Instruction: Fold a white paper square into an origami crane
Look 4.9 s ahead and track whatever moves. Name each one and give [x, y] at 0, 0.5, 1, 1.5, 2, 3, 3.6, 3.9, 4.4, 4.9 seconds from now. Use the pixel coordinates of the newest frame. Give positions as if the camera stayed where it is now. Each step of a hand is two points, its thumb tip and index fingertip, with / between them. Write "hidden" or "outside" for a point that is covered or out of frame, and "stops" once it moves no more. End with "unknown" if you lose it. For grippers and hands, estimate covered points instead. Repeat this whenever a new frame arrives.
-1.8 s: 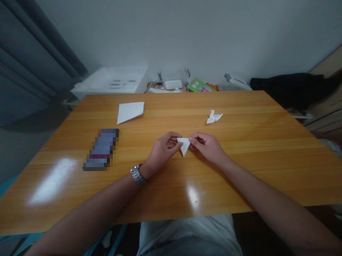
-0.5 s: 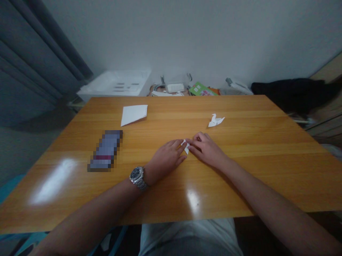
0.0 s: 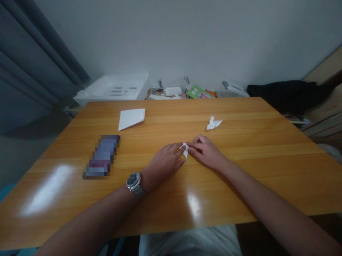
left hand: [184, 160]/[187, 147] [184, 160]/[188, 148] [184, 160]/[187, 148] [183, 160]/[187, 148] [184, 161]/[186, 148] [184, 161]/[185, 150] [183, 159]/[184, 145] [184, 157]/[183, 144] [183, 156]/[183, 144] [177, 146]/[177, 147]

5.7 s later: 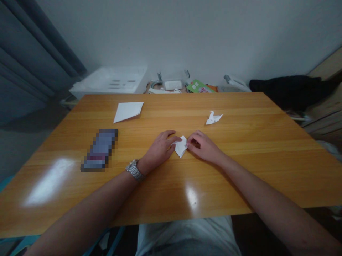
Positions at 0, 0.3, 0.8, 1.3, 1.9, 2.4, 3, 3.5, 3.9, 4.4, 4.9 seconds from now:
left hand: [175, 144]/[181, 139] [175, 145]/[181, 139] [175, 146]/[180, 140] [180, 152]/[181, 141] [179, 153]/[181, 139] [180, 152]/[181, 138] [181, 154]/[181, 138] [181, 153]/[182, 138] [180, 152]/[182, 138] [180, 154]/[181, 151] [181, 153]/[180, 151]
right hand: [188, 144]/[188, 145] [190, 147]/[186, 144] [187, 152]/[182, 152] [184, 156]/[182, 153] [185, 155]/[182, 141] [188, 148]/[183, 140] [187, 155]/[182, 151] stops

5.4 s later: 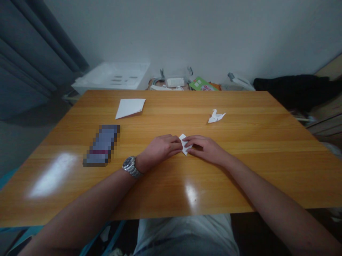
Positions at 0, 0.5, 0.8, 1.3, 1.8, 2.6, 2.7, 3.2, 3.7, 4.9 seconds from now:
small white folded origami paper: [184, 144] [185, 145] [185, 144] [184, 145] [184, 145] [184, 139] [184, 137] [182, 133] [183, 136] [185, 140]
left hand: [182, 152]/[183, 150] [182, 150]/[181, 149] [181, 147]/[181, 146] [179, 147]/[182, 142] [179, 144]/[181, 141] [178, 137]/[176, 137] [178, 136]/[177, 135] [180, 132]/[182, 124] [181, 132]/[180, 129] [184, 135]/[183, 134]
right hand: [189, 150]/[185, 149] [189, 152]/[184, 148] [190, 149]/[184, 145] [189, 146]/[184, 145] [189, 142]/[185, 142] [187, 138]/[188, 138] [186, 138]/[187, 137] [185, 138]/[189, 137] [185, 140]/[189, 136] [186, 136]/[189, 137]

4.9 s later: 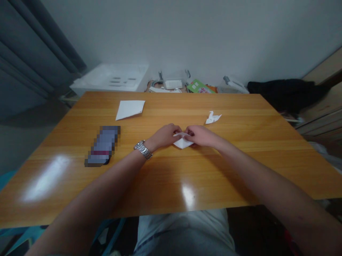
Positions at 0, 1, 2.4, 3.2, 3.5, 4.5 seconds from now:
small white folded origami paper: [183, 141] [185, 140] [188, 146] [187, 150] [187, 152] [184, 151]
left hand: [182, 135]/[181, 135] [183, 139]/[187, 133] [186, 138]/[184, 138] [188, 141]/[185, 142] stops
right hand: [184, 137]/[187, 137] [190, 138]/[187, 137] [189, 143]/[187, 139] [189, 140]/[189, 142] [189, 139]/[188, 141] [191, 135]/[189, 141]

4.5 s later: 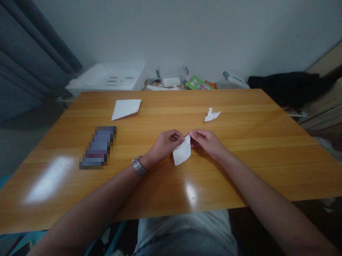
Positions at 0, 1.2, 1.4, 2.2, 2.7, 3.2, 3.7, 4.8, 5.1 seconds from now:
small white folded origami paper: [182, 151] [181, 154] [182, 152] [184, 137] [185, 146] [187, 143] [185, 145] stops
left hand: [186, 139]/[183, 141] [187, 140]/[185, 142] [187, 139]/[185, 140] [177, 137]/[180, 131] [181, 139]/[187, 137] [181, 135]/[183, 131] [180, 134]/[181, 131] stops
right hand: [189, 134]/[188, 140] [186, 140]/[187, 141] [188, 137]/[188, 139] [194, 130]/[197, 133] [187, 140]/[186, 143] [188, 138]/[189, 141] [186, 142]/[187, 146] [185, 146]/[185, 147] [186, 142]/[186, 147]

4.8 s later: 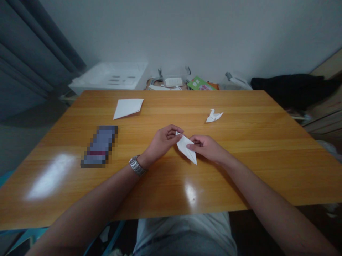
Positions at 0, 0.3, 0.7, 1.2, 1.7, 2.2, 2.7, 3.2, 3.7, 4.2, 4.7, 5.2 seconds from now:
left hand: [184, 136]/[183, 133] [183, 133]/[182, 131] [181, 131]/[180, 130] [184, 133]/[182, 135] [182, 132]/[182, 134] [185, 134]/[183, 136] [183, 132]/[180, 135] [185, 137]/[182, 139] [185, 140]/[186, 139] [187, 142]/[186, 143] [186, 141]/[184, 143] [188, 145]/[185, 147]

